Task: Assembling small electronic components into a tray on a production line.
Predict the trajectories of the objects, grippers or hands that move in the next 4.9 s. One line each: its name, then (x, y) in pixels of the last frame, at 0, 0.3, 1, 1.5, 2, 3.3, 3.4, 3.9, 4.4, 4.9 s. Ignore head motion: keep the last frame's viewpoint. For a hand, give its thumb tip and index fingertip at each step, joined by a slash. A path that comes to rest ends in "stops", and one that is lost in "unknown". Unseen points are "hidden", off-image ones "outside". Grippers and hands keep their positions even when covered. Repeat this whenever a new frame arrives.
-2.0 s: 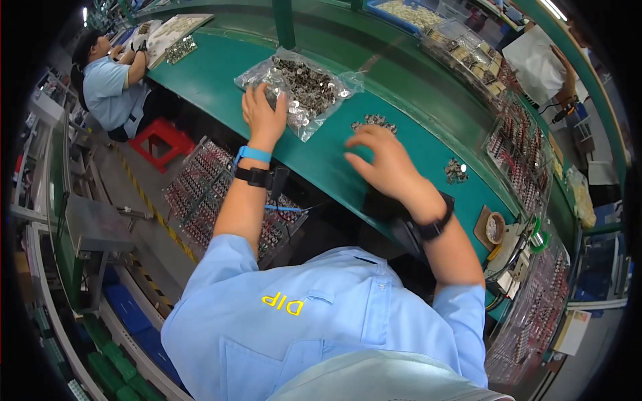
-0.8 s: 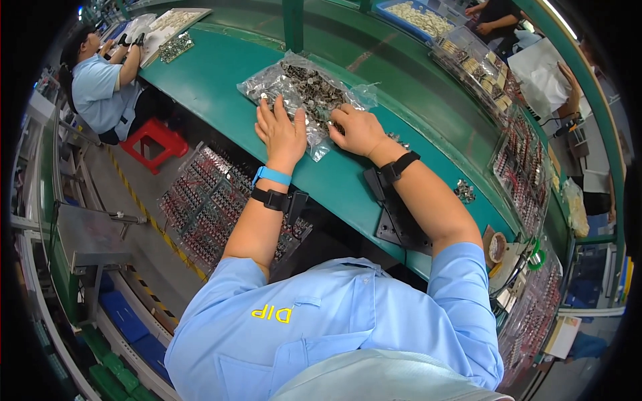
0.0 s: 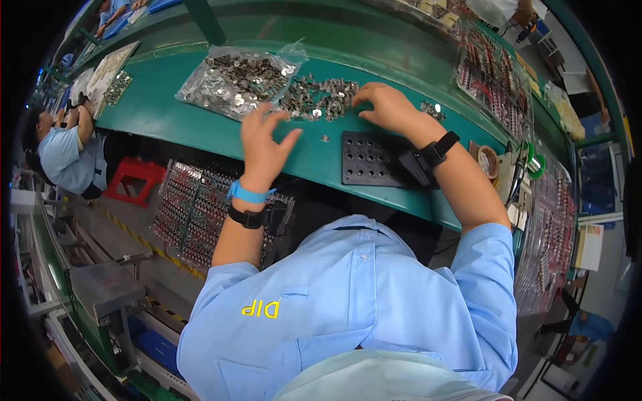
black plastic tray with holes: (389, 160) (389, 160) (389, 160) (389, 160) (389, 160) (389, 160) (389, 160) (377, 169) stops
left hand: (296, 131)/(285, 113) (322, 145)/(320, 135) (314, 133)/(315, 129) (315, 138)/(316, 134) (312, 137)/(312, 131) (319, 135)/(311, 121) (342, 157)/(333, 125) (345, 196)/(348, 136) (369, 200)/(371, 151) (421, 190)/(417, 174)
right hand: (361, 114)/(357, 107) (334, 120)/(332, 113) (349, 117)/(348, 110) (396, 104)/(395, 97) (352, 112)/(351, 109) (369, 154)/(364, 137) (370, 151)/(364, 135) (358, 168)/(349, 147) (376, 77)/(361, 75) (374, 67)/(378, 68)

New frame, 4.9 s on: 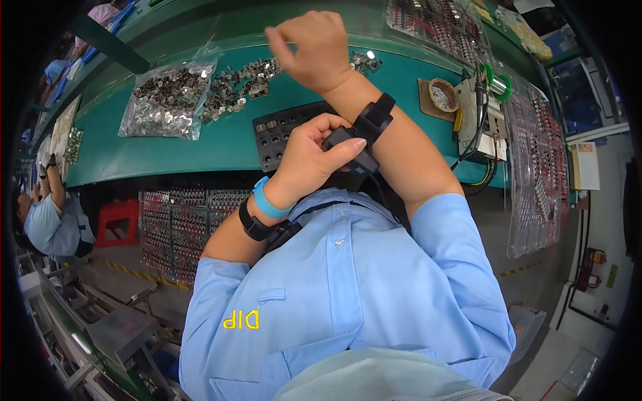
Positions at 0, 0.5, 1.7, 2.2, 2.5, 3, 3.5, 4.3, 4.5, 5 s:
small silver metal component: hidden hidden hidden hidden (216, 116) (225, 112) (250, 99) (283, 116) (285, 118) (282, 121)
small silver metal component: hidden hidden hidden hidden (244, 101) (266, 95) (273, 99) (292, 116) stops
left hand: (360, 143)/(354, 127) (255, 72)/(265, 73) (341, 161)/(335, 133) (338, 165)/(330, 134) (222, 120)/(217, 114) (231, 117)/(229, 113) (249, 105)/(250, 98) (283, 117)/(275, 118) (284, 118)/(277, 120) (265, 108)/(258, 100)
right hand: (270, 36)/(277, 35) (275, 44)/(277, 58) (272, 44)/(269, 58) (264, 81)/(265, 85) (250, 109)/(249, 102) (269, 97)/(267, 93) (279, 94)/(278, 89) (303, 120)/(296, 116) (304, 117)/(298, 111) (296, 122)/(295, 113)

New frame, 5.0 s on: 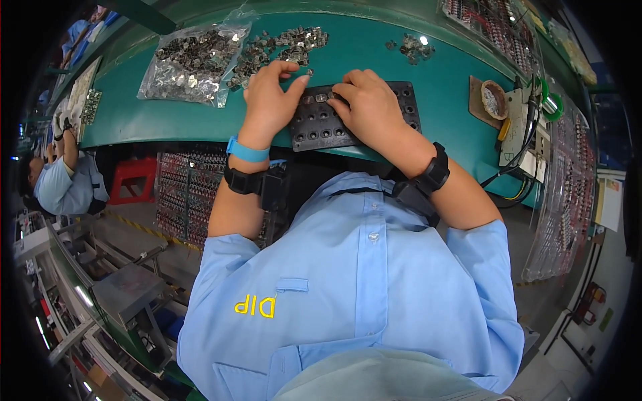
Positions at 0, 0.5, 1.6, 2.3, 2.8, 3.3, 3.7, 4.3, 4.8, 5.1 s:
small silver metal component: hidden (315, 74) (295, 120) (306, 112) (296, 116) stops
small silver metal component: hidden hidden (334, 79) (312, 113) stops
left hand: (304, 80)/(296, 70) (311, 72)/(308, 67) (289, 124)/(293, 118) (296, 111)/(297, 106) (292, 116)/(292, 113) (292, 118)/(290, 122) (297, 118)/(293, 122) (302, 119)/(294, 112) (298, 117)/(294, 109) (262, 96)/(256, 93)
right hand: (337, 100)/(336, 91) (346, 108)/(339, 97) (339, 82)/(335, 77) (326, 119)/(320, 112) (327, 123)/(319, 116) (322, 129)/(318, 122) (330, 134)/(314, 119) (330, 130)/(316, 116) (319, 132)/(306, 120) (311, 122)/(302, 113)

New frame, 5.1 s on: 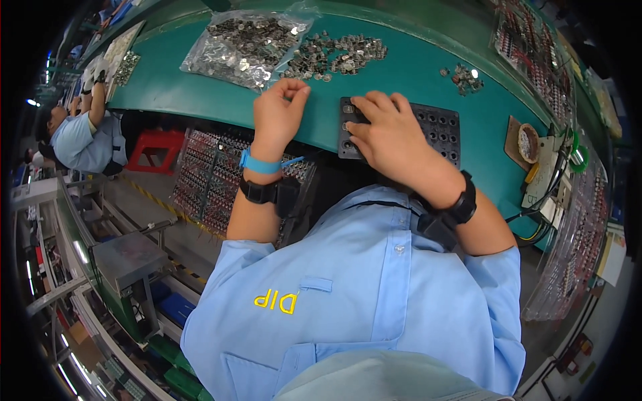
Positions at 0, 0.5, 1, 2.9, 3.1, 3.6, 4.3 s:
small silver metal component: hidden (308, 76) (349, 112) (373, 127) stops
small silver metal component: hidden (327, 76) (373, 122) (392, 133) (388, 132) (385, 128) hidden
small silver metal component: hidden hidden hidden (313, 75) (308, 74) (319, 80) (354, 141)
left hand: (312, 95)/(306, 90) (302, 81)/(294, 77) (340, 110)/(348, 111) (360, 120)/(361, 114) (308, 78)/(301, 71) (310, 81)/(312, 76) (346, 141)/(350, 139)
right hand: (359, 132)/(351, 120) (334, 80)/(333, 74) (385, 131)/(378, 121) (395, 139)/(397, 136) (394, 135)/(399, 134) (393, 129)/(397, 127) (326, 80)/(324, 75)

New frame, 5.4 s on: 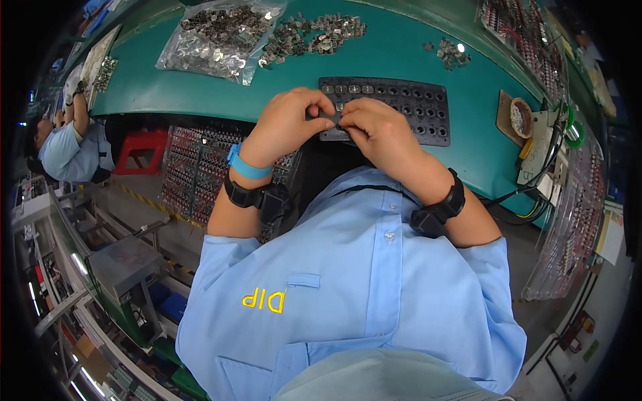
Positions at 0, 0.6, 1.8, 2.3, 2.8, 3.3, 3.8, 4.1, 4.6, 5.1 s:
small silver metal component: hidden hidden (271, 69) (329, 115) (356, 122) stops
small silver metal component: hidden hidden (272, 56) (325, 70) (374, 130) (369, 126) (368, 126) (369, 125) (365, 125) hidden
small silver metal component: hidden hidden hidden hidden hidden hidden hidden (266, 62) (290, 91) (307, 141)
left hand: (329, 120)/(327, 111) (255, 81)/(251, 81) (267, 73)/(262, 70) (323, 114)/(322, 110) (353, 125)/(353, 113) (289, 90)/(280, 76) (242, 76)/(237, 73) (262, 64)/(255, 58) (284, 88)/(289, 83) (304, 143)/(310, 132)
right hand: (348, 130)/(344, 120) (350, 160)/(335, 135) (279, 62)/(282, 56) (332, 74)/(336, 67) (380, 135)/(382, 130) (376, 135)/(378, 128) (375, 131)/(375, 124) (374, 144)/(369, 133) (370, 133)/(364, 120) (271, 61)/(268, 55)

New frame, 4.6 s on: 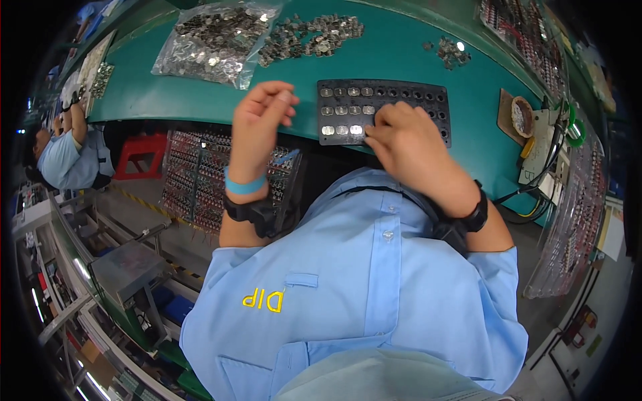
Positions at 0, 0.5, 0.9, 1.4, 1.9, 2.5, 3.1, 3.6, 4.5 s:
small silver metal component: (293, 96) (311, 147) (301, 127) (296, 124) (380, 94) stops
small silver metal component: hidden hidden (269, 50) (287, 45) (396, 112) (383, 111) stops
small silver metal component: hidden hidden hidden hidden hidden hidden (260, 63) (267, 63) (288, 90)
left hand: (286, 93)/(291, 87) (307, 148)/(313, 137) (291, 129)/(301, 119) (288, 123)/(292, 114) (374, 90)/(368, 85) (362, 72)/(358, 52) (244, 68)/(240, 66) (264, 66)/(259, 63) (283, 88)/(288, 83)
right hand: (374, 137)/(368, 124) (272, 64)/(269, 58) (280, 55)/(281, 51) (299, 50)/(301, 47) (405, 117)/(399, 109) (396, 130)/(386, 118) (387, 115)/(388, 105) (387, 124)/(389, 115) (348, 56)/(353, 53)

